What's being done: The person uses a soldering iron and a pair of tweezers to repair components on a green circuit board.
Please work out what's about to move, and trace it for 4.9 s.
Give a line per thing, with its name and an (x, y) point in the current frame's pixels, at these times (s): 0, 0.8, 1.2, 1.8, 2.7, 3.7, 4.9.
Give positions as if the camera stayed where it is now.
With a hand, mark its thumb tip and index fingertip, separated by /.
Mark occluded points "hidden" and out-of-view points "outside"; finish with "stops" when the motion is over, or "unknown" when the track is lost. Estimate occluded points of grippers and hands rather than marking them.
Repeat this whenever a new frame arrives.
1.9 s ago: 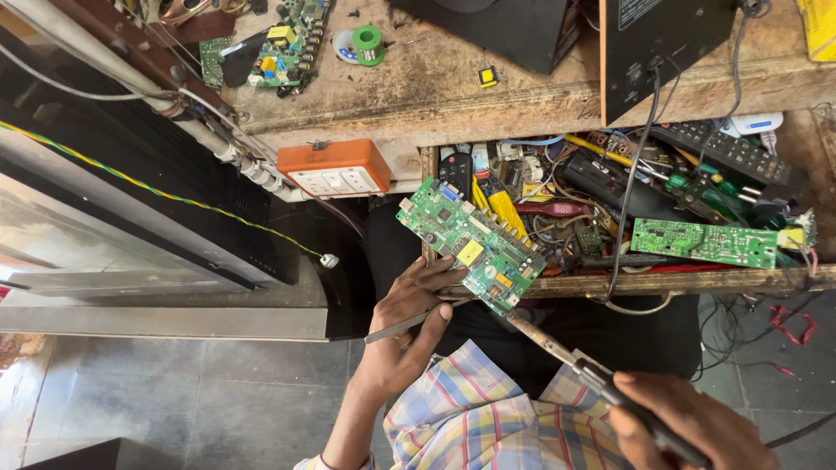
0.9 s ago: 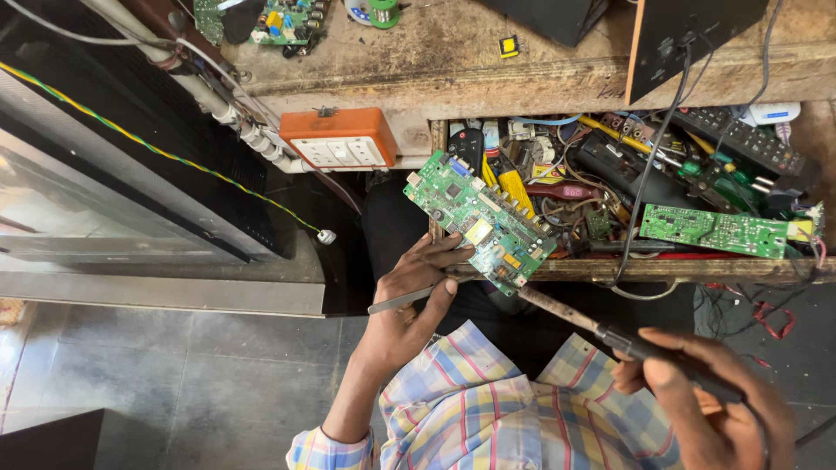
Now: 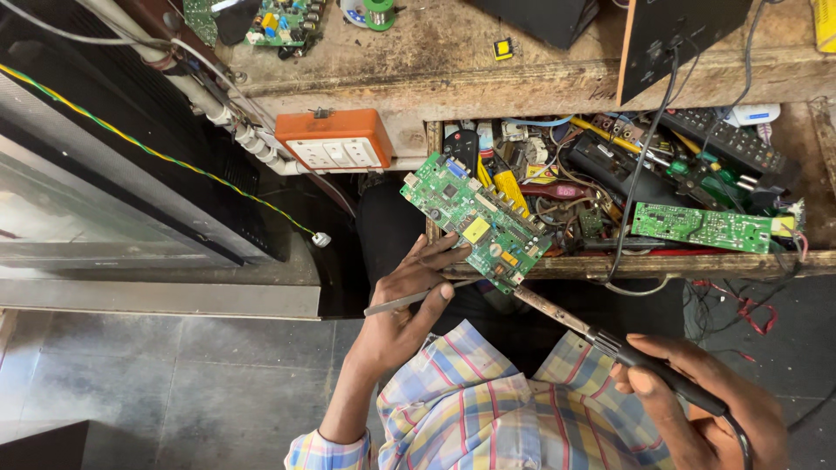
soldering iron with black handle: (611, 345) (611, 345) (611, 344) (613, 338) (600, 346) (611, 320) (624, 316)
metal tweezers: (413, 299) (425, 316) (431, 318) (431, 320) (435, 316) (436, 314) (441, 328)
left hand: (452, 286)/(461, 283) (456, 289)/(455, 321) (465, 293)/(461, 323) (459, 295)/(465, 322) (463, 300)/(464, 316) stops
right hand: (641, 370)/(645, 340) (645, 365)/(642, 341) (640, 362)/(642, 334) (642, 358)/(646, 329) (625, 368)/(627, 340) (639, 335)/(638, 302) (657, 335)/(654, 307)

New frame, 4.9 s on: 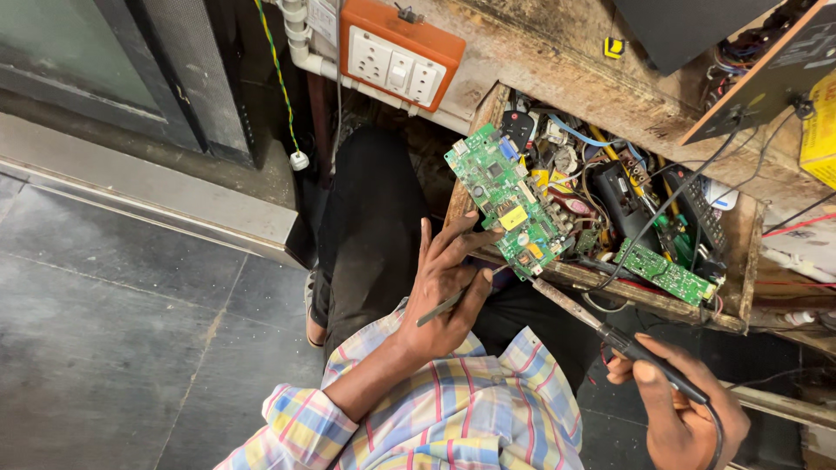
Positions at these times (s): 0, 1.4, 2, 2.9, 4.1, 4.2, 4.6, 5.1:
soldering iron with black handle: (617, 339) (621, 347) (644, 344) (651, 350) (635, 349) stops
metal tweezers: (455, 299) (455, 304) (431, 319) (484, 254) (475, 292) (478, 287) (476, 289) (476, 294)
left hand: (487, 278)/(482, 293) (494, 290)/(475, 299) (475, 297)/(458, 296) (513, 259)/(523, 237) (502, 280)/(479, 292) (497, 276)/(489, 288) (496, 276)/(494, 288) (495, 278)/(497, 292)
right hand: (646, 364)/(644, 339) (644, 366)/(651, 342) (674, 371)/(675, 348) (682, 391)/(672, 368) (654, 382)/(658, 363) stops

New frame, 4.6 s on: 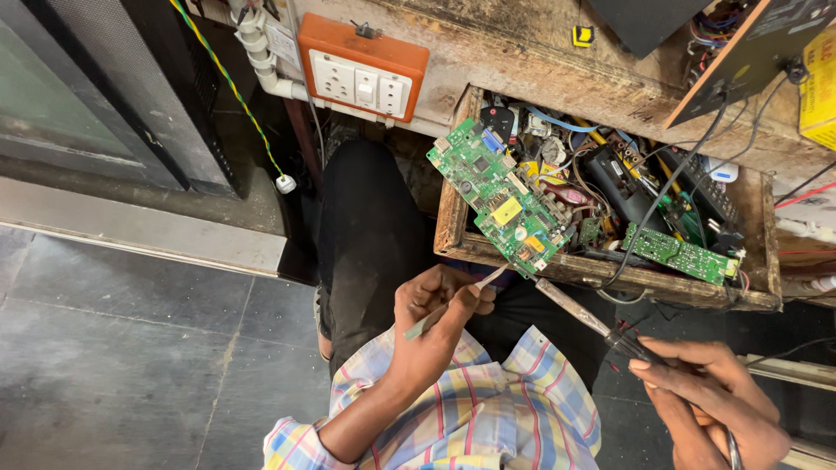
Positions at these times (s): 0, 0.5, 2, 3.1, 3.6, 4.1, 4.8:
soldering iron with black handle: (622, 343) (620, 346) (613, 350) (593, 355) (591, 350) (593, 348) (592, 356)
metal tweezers: (455, 302) (455, 307) (448, 307) (438, 313) (441, 317) stops
left hand: (472, 287)/(473, 298) (472, 289)/(476, 302) (478, 289)/(486, 283) (469, 294)/(468, 297) (472, 291)/(469, 297) (474, 287)/(479, 287) (473, 291)/(479, 289)
right hand: (645, 375)/(644, 357) (643, 377)/(643, 358) (647, 389)/(638, 366) (620, 387)/(613, 370) (616, 379)/(610, 360) (620, 381)/(613, 365) (615, 385)/(607, 371)

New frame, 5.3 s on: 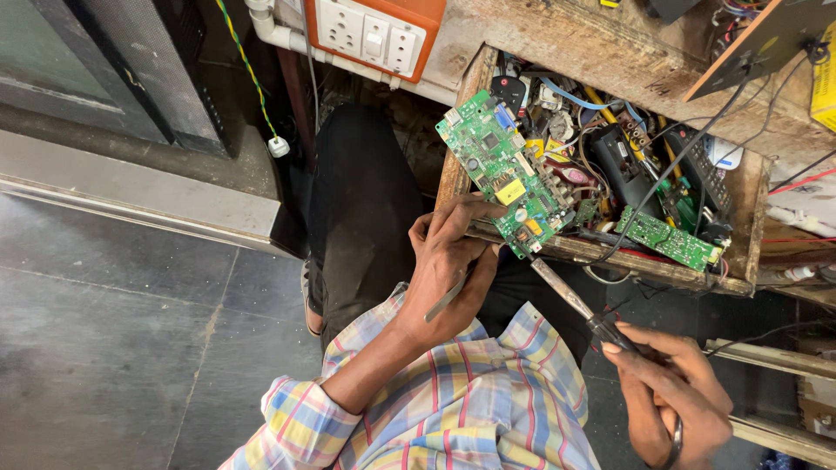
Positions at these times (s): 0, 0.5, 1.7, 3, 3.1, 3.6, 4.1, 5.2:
metal tweezers: (458, 286) (457, 284) (456, 283) (455, 284) (457, 285) (465, 295) (472, 292) (505, 248)
left hand: (494, 256)/(503, 249) (494, 254)/(498, 255) (499, 254)/(498, 261) (501, 255)/(498, 259) (503, 257)/(500, 261) (502, 253)/(499, 273) (506, 252)/(499, 263) (488, 264)/(499, 256)
right hand: (620, 355)/(618, 344) (616, 356)/(616, 344) (624, 357)/(621, 343) (630, 361)/(626, 347) (628, 357)/(627, 344) (622, 355)/(623, 342) (629, 348)/(632, 338) (629, 348)/(636, 334)

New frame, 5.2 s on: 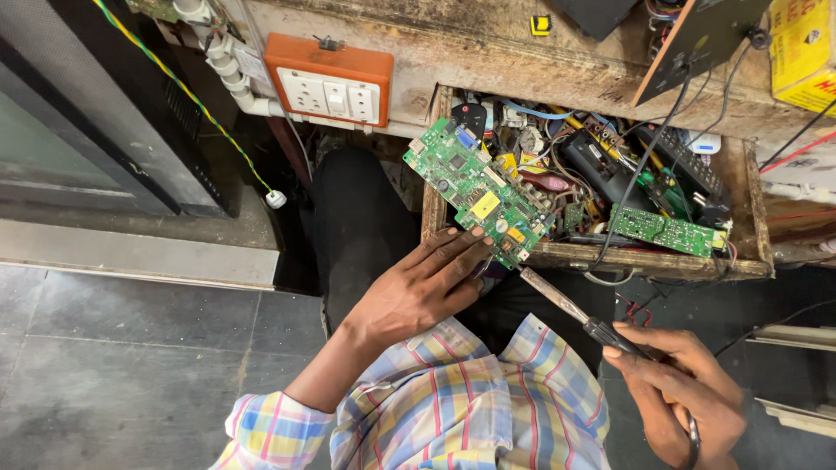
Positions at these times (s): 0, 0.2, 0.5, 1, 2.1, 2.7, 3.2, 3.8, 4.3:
right hand: (617, 358)/(619, 344) (618, 358)/(624, 344) (618, 358)/(611, 343) (616, 358)/(611, 342) (611, 354)/(612, 339) (607, 358)/(607, 344) (611, 362)/(605, 341) (629, 348)/(625, 319) (630, 345)/(629, 317)

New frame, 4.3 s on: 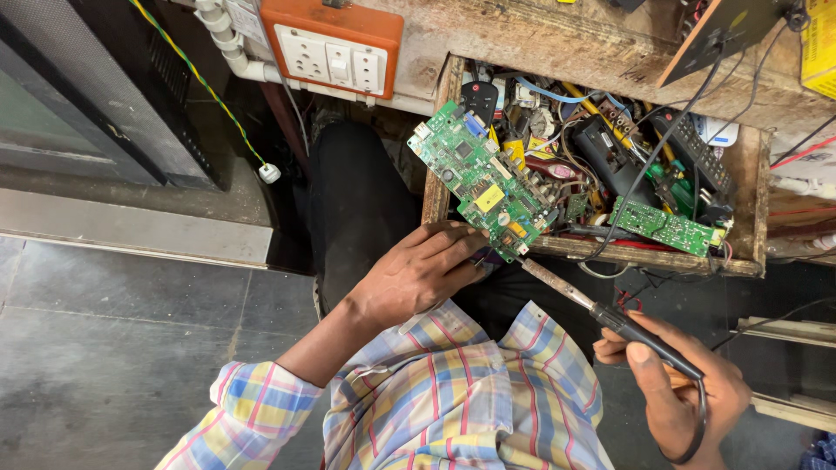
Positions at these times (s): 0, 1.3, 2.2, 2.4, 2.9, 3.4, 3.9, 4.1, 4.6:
soldering iron with black handle: (605, 315) (604, 322) (603, 322) (603, 323) (603, 324) (604, 320) (652, 325) (654, 301) (588, 247)
metal tweezers: (478, 262) (449, 291) (448, 283) (449, 284) (447, 282) (451, 284) (442, 284) (435, 277) (454, 306)
left hand: (459, 283)/(480, 268) (453, 270)/(479, 260) (475, 271)/(473, 263) (478, 272)/(475, 264) (478, 271)/(476, 266) (484, 269)/(481, 264) (476, 275)/(473, 273) (471, 267)/(465, 274) (480, 290)/(464, 282)
right hand: (639, 338)/(638, 310) (636, 353)/(638, 319) (633, 355)/(637, 322) (633, 354)/(638, 321) (634, 354)/(637, 324) (635, 352)/(639, 319) (696, 360)/(700, 323) (685, 350)/(704, 314) (600, 296)/(601, 279)

